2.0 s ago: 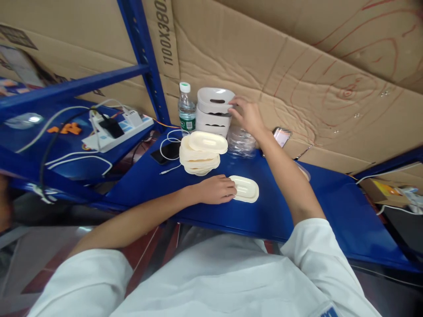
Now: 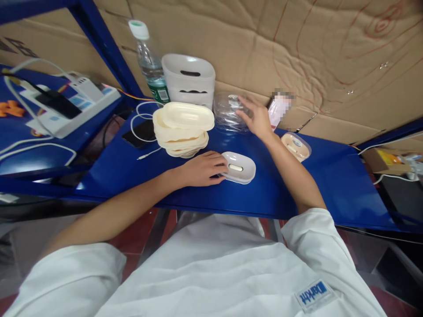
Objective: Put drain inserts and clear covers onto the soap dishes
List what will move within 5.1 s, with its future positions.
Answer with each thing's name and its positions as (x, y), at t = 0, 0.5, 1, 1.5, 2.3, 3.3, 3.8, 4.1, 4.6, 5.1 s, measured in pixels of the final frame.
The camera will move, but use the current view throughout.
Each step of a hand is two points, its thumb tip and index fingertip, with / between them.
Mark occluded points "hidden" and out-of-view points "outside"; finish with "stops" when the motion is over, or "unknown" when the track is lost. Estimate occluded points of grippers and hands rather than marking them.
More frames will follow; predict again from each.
grey slotted drain insert: (238, 167) (235, 168) (233, 166) (236, 166) (233, 168) (240, 165) (280, 166) (293, 159) (300, 159) (300, 159)
clear plastic cover: (231, 104) (247, 141) (235, 162) (237, 162) (235, 164) (240, 163) (281, 163) (294, 156) (300, 157) (300, 157)
cream soap dish base: (188, 116) (188, 116) (188, 116) (188, 116) (188, 116) (188, 116) (188, 116) (193, 116) (188, 118) (205, 123)
left hand: (225, 176)/(227, 174) (226, 175)/(235, 165) (226, 173)/(232, 155) (226, 174)/(231, 160) (225, 179)/(228, 168) (227, 177)/(227, 170) (222, 171)/(230, 158) (205, 145)/(209, 127) (180, 127)/(183, 114) (197, 142)/(195, 137)
right hand: (234, 112)/(235, 98) (256, 156)/(257, 140) (248, 181)/(244, 165) (247, 182)/(248, 164) (248, 183)/(245, 166) (249, 180)/(244, 169) (288, 181)/(289, 168) (294, 170)/(300, 155) (235, 120)/(233, 104) unknown

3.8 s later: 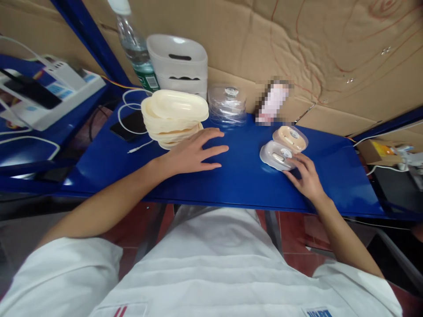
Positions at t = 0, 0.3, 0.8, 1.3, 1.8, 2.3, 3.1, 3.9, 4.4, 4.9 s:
grey slotted drain insert: (278, 158) (291, 150) (298, 149) stops
clear plastic cover: (278, 155) (292, 147) (298, 148) stops
cream soap dish base: (180, 107) (186, 106) (181, 108) (199, 114) (227, 162) (228, 165) (230, 160) (230, 161) (232, 162) hidden
grey slotted drain insert: (178, 54) (178, 54) (178, 54) (178, 54) (178, 57) (235, 107) (230, 158) (229, 160) (231, 161) (231, 163)
clear plastic cover: (227, 95) (227, 95) (227, 95) (227, 95) (227, 95) (227, 95) (227, 95) (225, 97) (238, 90) (231, 157)
left hand: (219, 164)/(226, 150) (199, 137)/(203, 118) (172, 118)/(175, 103) (191, 134)/(189, 128) (220, 174)/(217, 170) (219, 174)/(222, 164) (215, 169)/(216, 163) (214, 170)/(217, 165) (216, 173)/(219, 164) (220, 174)/(224, 162)
right hand: (286, 173)/(286, 160) (291, 162)/(298, 147) (231, 111)/(229, 94) unknown

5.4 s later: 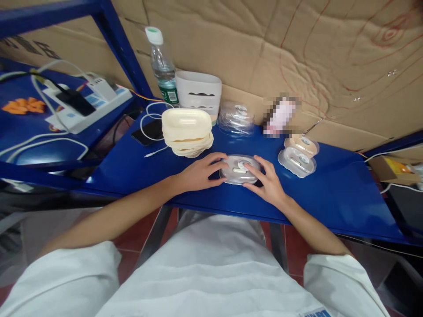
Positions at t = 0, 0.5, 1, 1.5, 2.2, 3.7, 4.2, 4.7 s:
grey slotted drain insert: (239, 171) (239, 169) (243, 166) (258, 163) (282, 158) hidden (292, 159) (292, 159)
clear plastic cover: (240, 168) (240, 166) (244, 164) (259, 160) (284, 155) hidden (293, 157) (293, 157)
cream soap dish base: (186, 122) (186, 122) (186, 122) (186, 121) (190, 123) (238, 171) (237, 173) (237, 176)
grey slotted drain insert: (198, 84) (198, 84) (198, 84) (198, 84) (198, 84) (200, 70) (247, 146) (238, 164)
left hand: (225, 178)/(228, 170) (226, 177)/(231, 167) (231, 172)/(235, 162) (208, 142)/(210, 138) (191, 131)/(188, 130) (230, 185)/(232, 179) (231, 183)/(239, 169) (230, 179)/(233, 171)
right hand: (245, 184)/(245, 164) (248, 181)/(248, 164) (251, 177)/(250, 161) (260, 172)/(265, 161) (285, 163)/(289, 154) (212, 85)/(212, 80) (254, 162)/(253, 156) (245, 179)/(245, 176)

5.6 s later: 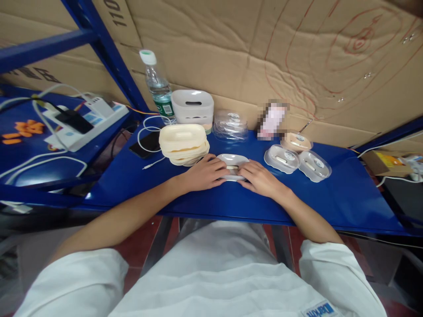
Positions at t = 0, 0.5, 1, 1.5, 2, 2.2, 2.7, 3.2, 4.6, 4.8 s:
grey slotted drain insert: (232, 166) (234, 168) (233, 167) (234, 166) (235, 167) (239, 171) (280, 180) (284, 179) (305, 180) (305, 180)
clear plastic cover: (230, 122) (229, 120) (237, 118) (234, 162) (234, 164) (239, 168) (281, 178) (285, 177) (306, 179) (306, 179)
cream soap dish base: (182, 137) (182, 137) (182, 137) (182, 137) (182, 137) (182, 137) (182, 137) (182, 137) (229, 170) (235, 172)
grey slotted drain insert: (192, 101) (192, 101) (192, 101) (192, 101) (192, 101) (192, 101) (192, 101) (192, 101) (204, 101) (236, 135)
left hand: (225, 178)/(227, 175) (227, 178)/(227, 175) (226, 177)/(230, 171) (226, 175)/(230, 155) (225, 176)/(227, 158) (227, 180)/(233, 163) (226, 178)/(236, 170) (226, 175)/(230, 171) (224, 180)/(227, 177) (230, 188)/(235, 181)
right hand: (238, 182)/(237, 179) (235, 132)/(238, 112) (240, 128)/(244, 112) (240, 174)/(238, 160) (243, 177)/(237, 162) (245, 183)/(242, 166) (281, 191)/(291, 171) (283, 174)/(283, 160) (209, 114)/(207, 111) (244, 150)/(241, 145)

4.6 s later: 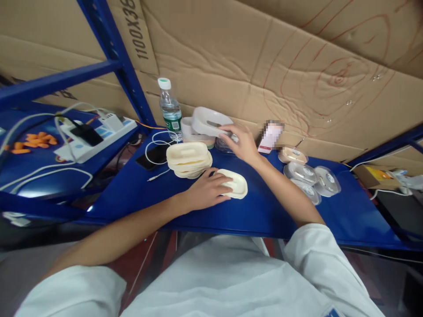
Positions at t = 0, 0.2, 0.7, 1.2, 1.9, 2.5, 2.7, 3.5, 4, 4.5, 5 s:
cream soap dish base: (232, 183) (238, 186) (236, 193) (235, 194) (235, 185) (235, 184) (235, 184) (235, 185) (236, 185) hidden hidden
grey slotted drain insert: (212, 122) (240, 151) (238, 182) (237, 183) (236, 183) (235, 183) (236, 183) (236, 184) (236, 184) (234, 184) (237, 180)
clear plastic cover: (234, 142) (234, 142) (234, 142) (234, 142) (230, 140) (230, 141) (230, 141) (229, 141) (245, 132) (234, 180) (237, 176)
left hand: (228, 194)/(230, 190) (233, 202)/(237, 195) (225, 193)/(230, 186) (226, 195)/(229, 190) (227, 195)/(227, 191) (227, 194)/(228, 191) (227, 194)/(229, 191) (228, 195)/(228, 191) (227, 195)/(230, 190) (227, 191)/(235, 179) (226, 187)/(235, 173)
right hand: (215, 132)/(213, 129) (246, 165)/(244, 160) (243, 194)/(238, 191) (242, 198)/(238, 193) (233, 149)/(235, 132) (235, 149)/(237, 137) (233, 148)/(235, 135) (237, 143)/(238, 135) (253, 140)/(250, 130) (239, 189)/(234, 179) (237, 190)/(236, 171)

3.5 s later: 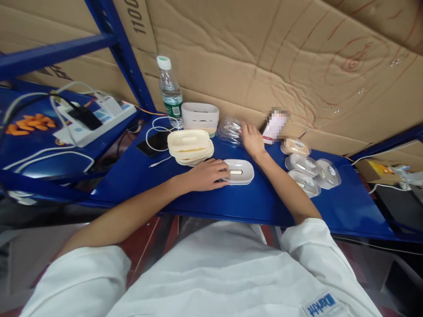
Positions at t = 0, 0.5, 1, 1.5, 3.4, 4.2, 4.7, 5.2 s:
grey slotted drain insert: (237, 172) (237, 172) (234, 171) (237, 167) (350, 210) (333, 195) stops
clear plastic cover: (231, 129) (249, 118) (235, 167) (237, 164) (351, 207) (334, 193) stops
cream soap dish base: (188, 141) (188, 141) (188, 141) (188, 141) (193, 140) (213, 150) (232, 172) (234, 172)
grey slotted drain insert: (200, 112) (200, 112) (200, 112) (200, 112) (200, 112) (200, 112) (199, 112) (230, 124)
left hand: (228, 182)/(229, 179) (227, 183)/(230, 177) (227, 178)/(236, 167) (227, 174)/(236, 161) (206, 149)/(206, 142) (220, 163)/(220, 160) (232, 186)/(233, 179) (228, 181)/(231, 180)
right hand: (239, 130)/(240, 122) (256, 128)/(253, 117) (240, 177)/(235, 167) (237, 178)/(237, 159) (338, 217)/(360, 206) (266, 176)/(265, 156) (210, 128)/(207, 114) (233, 139)/(231, 135)

